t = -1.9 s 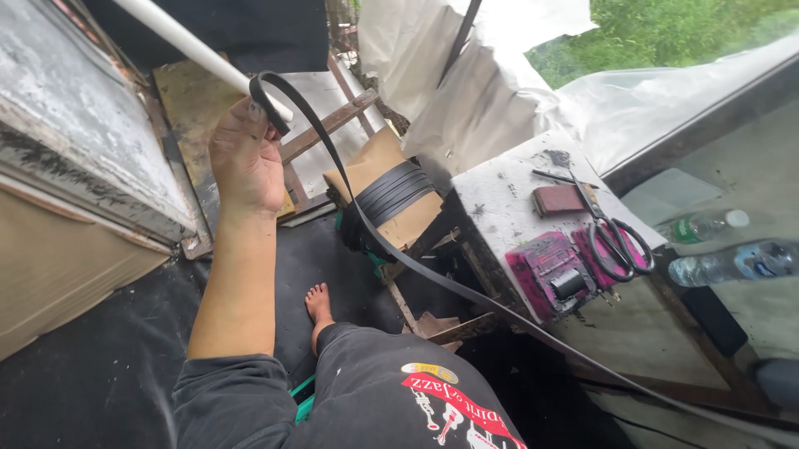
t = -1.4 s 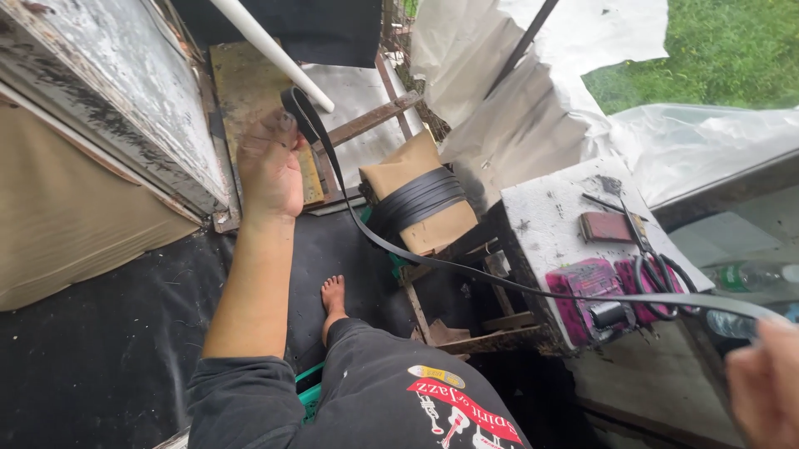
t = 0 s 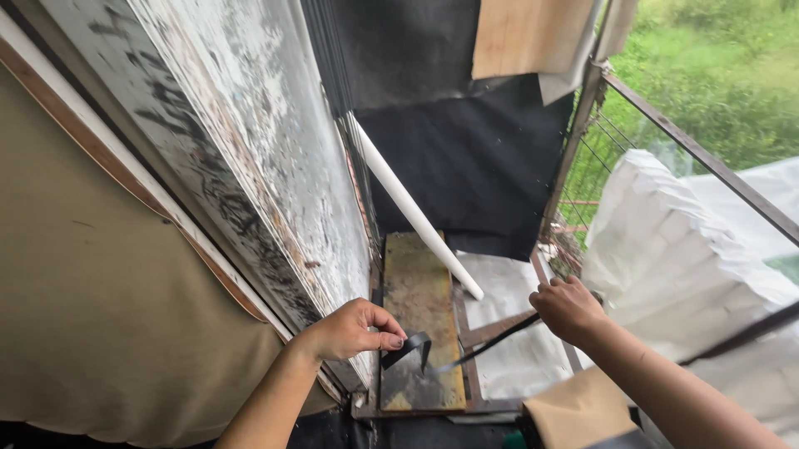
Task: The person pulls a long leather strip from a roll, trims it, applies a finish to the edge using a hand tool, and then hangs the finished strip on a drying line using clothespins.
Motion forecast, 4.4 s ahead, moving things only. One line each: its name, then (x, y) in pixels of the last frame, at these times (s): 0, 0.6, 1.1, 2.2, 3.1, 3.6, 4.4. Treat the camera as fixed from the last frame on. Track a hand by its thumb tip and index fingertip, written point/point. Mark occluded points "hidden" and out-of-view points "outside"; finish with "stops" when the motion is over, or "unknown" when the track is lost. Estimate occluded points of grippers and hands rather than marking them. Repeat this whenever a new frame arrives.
long black leather strip: (499, 338) (444, 250) (477, 163) (422, 160) (363, 112) (341, 98) (344, 72)
left hand: (404, 345)/(406, 343) (438, 205)/(438, 205) (454, 134)/(453, 138) (211, 73)/outside outside outside outside
right hand: (549, 310)/(544, 310) (489, 250)/(486, 248) (470, 143)/(461, 150) (417, 138)/(408, 133) (354, 54)/(350, 52) (330, 33)/(328, 33) outside

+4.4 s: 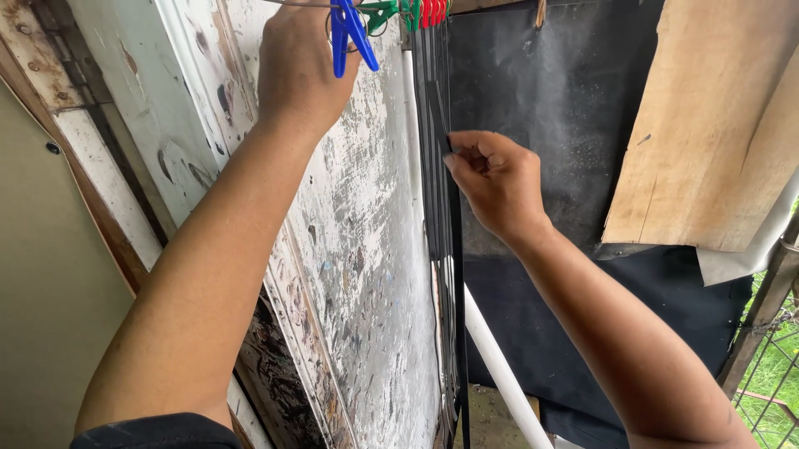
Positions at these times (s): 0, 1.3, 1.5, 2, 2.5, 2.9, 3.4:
long black leather strip: (458, 274) (469, 274) (466, 275) (437, 276) (423, 281) stops
green clothespin: (378, 14) (392, 21) (394, 20) (366, 7) (381, 16) stops
left hand: (342, 38)/(358, 7) outside (341, 2)/outside (337, 65)/outside (326, 140)/(293, 44) (337, 179)/(316, 90) (369, 233)/(366, 167)
right hand: (451, 157)/(452, 140) (461, 96)/(443, 72) (458, 96)/(445, 73) (408, 115)/(395, 80) (405, 105)/(396, 72) (402, 101)/(396, 70) (399, 118)/(403, 86)

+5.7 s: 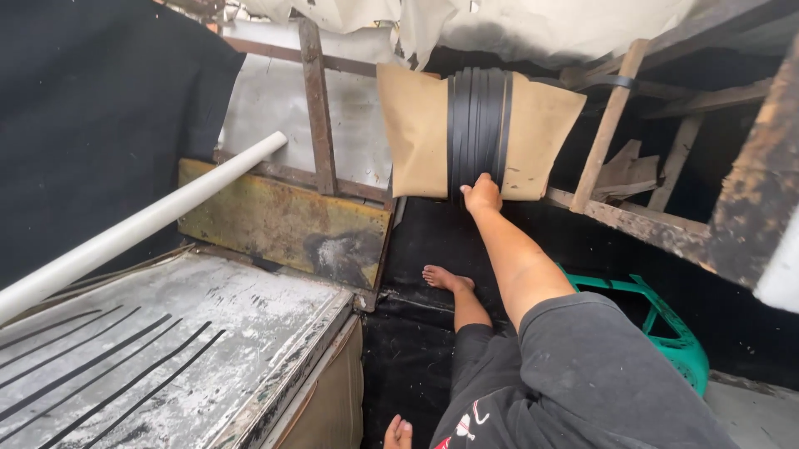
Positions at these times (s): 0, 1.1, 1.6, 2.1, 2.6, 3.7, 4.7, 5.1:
long black leather strip: (497, 143) (494, 189) (504, 260) (567, 390) outside (787, 441) outside outside
left hand: (414, 423)/(403, 413) (411, 331)/(417, 327) (485, 291)/(503, 268) (514, 336)/(532, 301) (531, 393)/(549, 366) (664, 356)/(681, 340) (588, 206)/(583, 194) outside
right hand: (464, 186)/(476, 187) (521, 254)/(532, 242) (534, 338)/(546, 317) outside outside outside outside outside

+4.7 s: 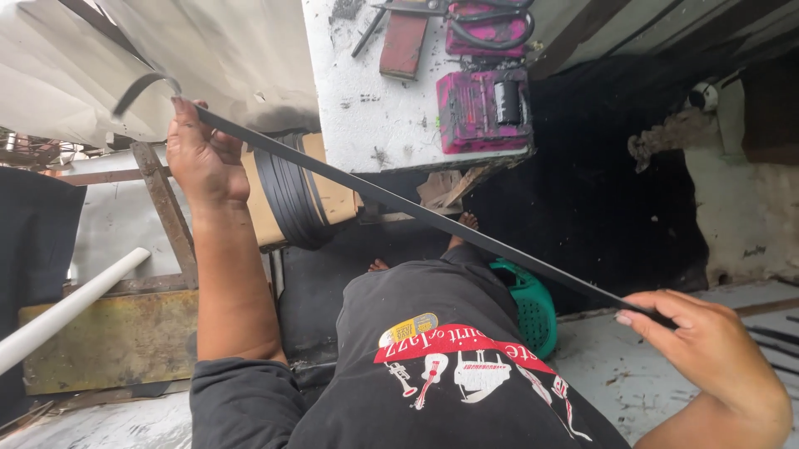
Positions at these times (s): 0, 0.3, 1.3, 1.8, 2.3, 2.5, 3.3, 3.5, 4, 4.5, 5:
long black leather strip: (406, 207) (438, 199) (445, 171) (423, 163) (411, 162) (430, 152) (403, 140) (402, 135) (405, 135) (439, 132) (447, 127)
black-handled scissors: (452, 12) (452, 12) (452, 12) (452, 12) (452, 12) (452, 12) (462, 6) (462, 5) (524, 187) (488, 252) (496, 254)
left hand: (175, 100)/(199, 108) (253, 42)/(250, 17) outside (443, 220)/(440, 205) (415, 182)/(413, 166) (447, 196)/(438, 171) (425, 191)/(409, 165) (428, 192)/(410, 164) (424, 192)/(408, 158) (457, 193)/(436, 147) (465, 197)/(447, 152)
right hand: (627, 321)/(622, 308) (653, 334)/(641, 324) (549, 321)/(528, 301) (477, 250)/(473, 241) (480, 249)/(480, 254) (490, 236)/(493, 243) (526, 12)/(506, 2) (522, 14)/(509, 4) (497, 213)/(512, 211) (475, 267)/(478, 259) (479, 257)/(491, 266)

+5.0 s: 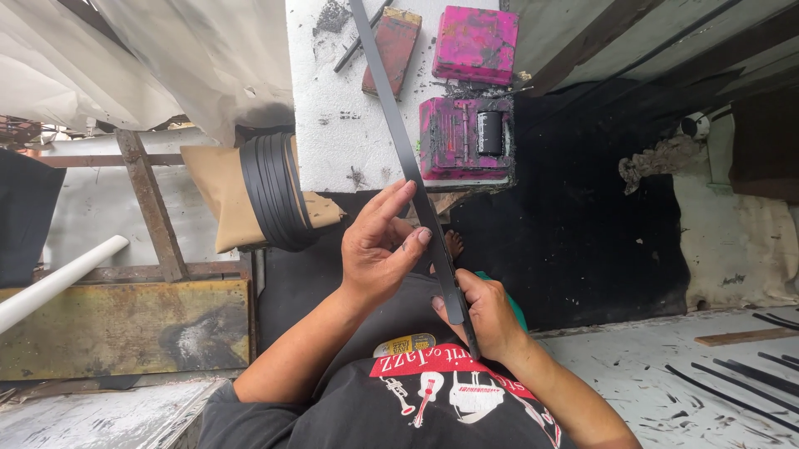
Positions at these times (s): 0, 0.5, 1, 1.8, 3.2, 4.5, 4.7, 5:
long black leather strip: (407, 162) (401, 176) (399, 187) (409, 202) (399, 188) (410, 194) stops
black-handled scissors: (457, 287) (446, 291) (440, 303) (441, 311) (461, 280) (452, 281) stops
left hand: (421, 234)/(405, 187) (415, 250)/(402, 204) (405, 241)/(404, 219) (416, 266)/(409, 229) (405, 245)/(402, 212) (406, 206)/(385, 144) stops
right hand: (434, 294)/(446, 303) (423, 299)/(434, 314) (415, 303)/(428, 317) (412, 306)/(427, 318) (425, 320)/(431, 305) (426, 293)/(434, 286) (424, 289)/(430, 284) (421, 284)/(432, 283)

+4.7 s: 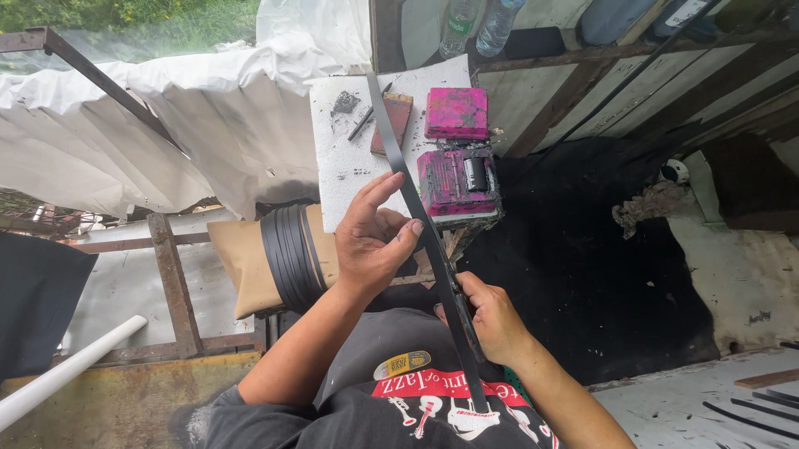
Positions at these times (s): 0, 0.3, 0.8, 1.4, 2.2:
long black leather strip: (418, 215) (419, 212) (417, 226) (436, 226) (422, 231)
black-handled scissors: (459, 293) (460, 290) (485, 270) (550, 318) (538, 316)
left hand: (417, 225)/(397, 178) (416, 224)/(396, 177) (397, 201)/(379, 162) (364, 153)/(346, 120) (378, 186)/(355, 147)
right hand: (438, 304)/(443, 300) (435, 301)/(444, 300) (456, 313)/(457, 293) (527, 349)/(524, 332) (521, 343)/(524, 330)

